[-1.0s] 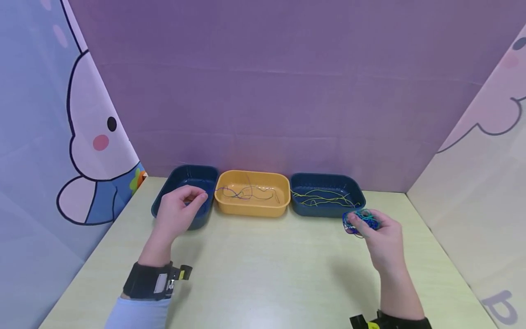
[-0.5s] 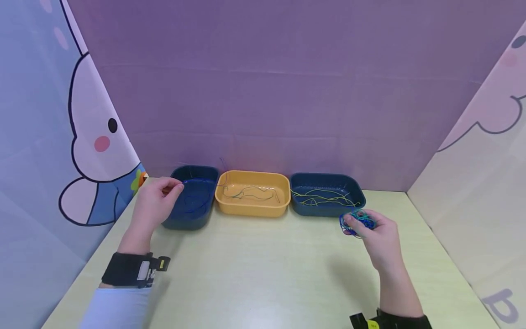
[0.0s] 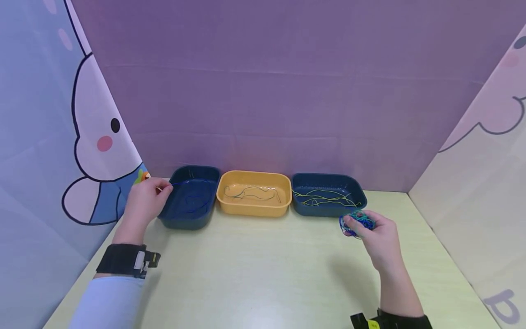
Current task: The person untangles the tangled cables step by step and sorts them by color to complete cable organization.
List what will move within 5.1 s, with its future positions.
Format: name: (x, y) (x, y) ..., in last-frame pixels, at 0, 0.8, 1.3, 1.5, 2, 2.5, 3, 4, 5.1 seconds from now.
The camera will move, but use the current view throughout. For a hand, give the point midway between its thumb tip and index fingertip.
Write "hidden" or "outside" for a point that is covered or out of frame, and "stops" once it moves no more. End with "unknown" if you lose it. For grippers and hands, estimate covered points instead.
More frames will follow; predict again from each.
tangled bundle of colored cables: (357, 224) (355, 225) (355, 224) (355, 225) (355, 225) (354, 225) (352, 226) (321, 235) (312, 240)
left hand: (174, 185) (182, 191) (182, 194) (183, 191) (202, 179) (228, 187) (242, 194) (286, 225) (287, 231)
right hand: (339, 213) (338, 214) (338, 214) (338, 214) (338, 215) (338, 215) (335, 217) (304, 227) (297, 233)

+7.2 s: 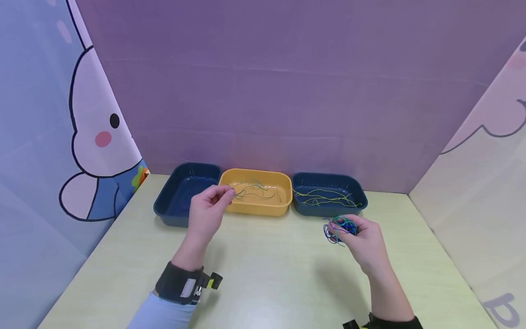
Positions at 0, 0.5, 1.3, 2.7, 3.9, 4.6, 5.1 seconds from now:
tangled bundle of colored cables: (340, 229) (341, 229) (340, 229) (340, 229) (335, 231) (325, 234) (313, 238)
thin green cable: (253, 185) (263, 188) (263, 184) (260, 195) stops
left hand: (234, 189) (247, 183) (255, 176) (257, 169) (254, 194) (281, 215) (292, 236)
right hand: (326, 222) (326, 221) (325, 223) (325, 223) (319, 224) (309, 227) (298, 232)

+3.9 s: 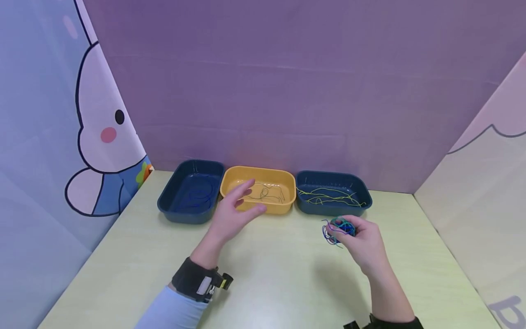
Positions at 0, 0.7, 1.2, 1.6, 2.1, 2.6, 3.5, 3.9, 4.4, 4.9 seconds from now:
tangled bundle of colored cables: (339, 229) (329, 233) (317, 236) (316, 237) (323, 235) (327, 234) (340, 229) stops
thin purple cable: hidden hidden (304, 240) (302, 240) (298, 237) (289, 223) (257, 184) (255, 188) (250, 183) (221, 175)
left hand: (258, 192) (286, 213) (296, 234) (294, 236) (286, 229) (272, 217) (232, 186) (237, 188) (235, 183) (212, 169)
right hand: (323, 223) (313, 226) (302, 231) (300, 232) (306, 229) (309, 229) (323, 222) stops

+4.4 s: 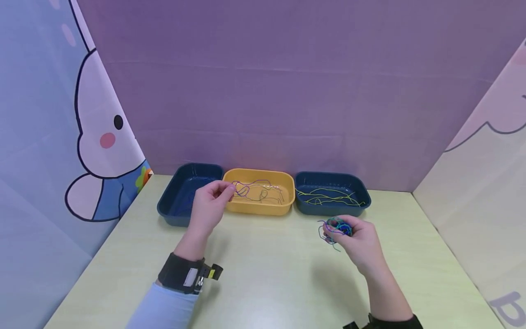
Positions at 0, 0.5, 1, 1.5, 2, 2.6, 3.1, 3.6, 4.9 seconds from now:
tangled bundle of colored cables: (337, 229) (337, 230) (337, 229) (336, 230) (336, 230) (337, 230) (337, 230) (335, 229) (318, 236)
thin purple cable: (249, 186) (220, 177) (198, 188) (196, 196) (194, 198) stops
left hand: (234, 185) (211, 171) (190, 170) (188, 178) (187, 181) (197, 169) (228, 170) (247, 188) (299, 230)
right hand: (321, 223) (321, 224) (320, 223) (319, 223) (319, 223) (320, 224) (320, 223) (318, 224) (302, 233)

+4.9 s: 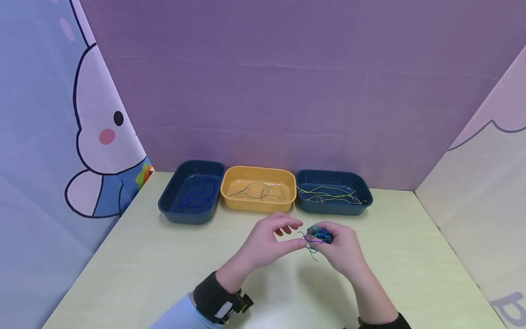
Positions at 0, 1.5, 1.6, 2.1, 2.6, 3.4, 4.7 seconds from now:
tangled bundle of colored cables: (319, 236) (320, 236) (322, 235) (328, 232) (340, 228) (354, 226) (360, 224)
thin green cable: (311, 249) (300, 228) (300, 226) (293, 218) (275, 201) (260, 185) (244, 177)
thin blue cable: hidden hidden hidden hidden (322, 222) (328, 216) (302, 203)
left hand: (300, 230) (290, 225) (287, 222) (272, 212) (243, 190) (208, 173) (190, 168)
right hand: (303, 232) (304, 232) (306, 232) (312, 230) (324, 225) (336, 220) (344, 214)

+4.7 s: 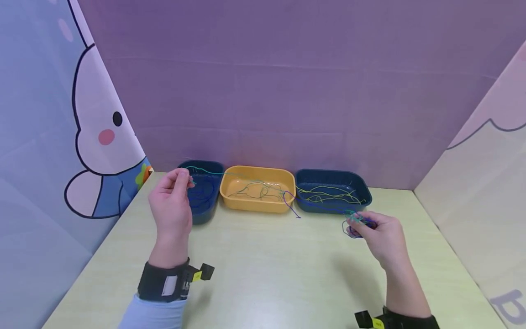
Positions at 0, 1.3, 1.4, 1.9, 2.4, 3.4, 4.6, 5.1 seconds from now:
tangled bundle of colored cables: (359, 224) (359, 225) (359, 226) (361, 225) (375, 222) (373, 222) (369, 225) (368, 224)
thin green cable: (242, 177) (254, 182) (254, 182) (252, 182) (197, 168) (203, 169) (261, 184) (268, 192)
thin blue cable: (301, 203) (311, 214) (312, 214) (323, 210) (329, 203) stops
left hand: (189, 169) (213, 175) (214, 175) (207, 175) (177, 170) (187, 170) (252, 168) (261, 188)
right hand: (343, 214) (341, 213) (341, 215) (343, 214) (357, 210) (353, 210) stops

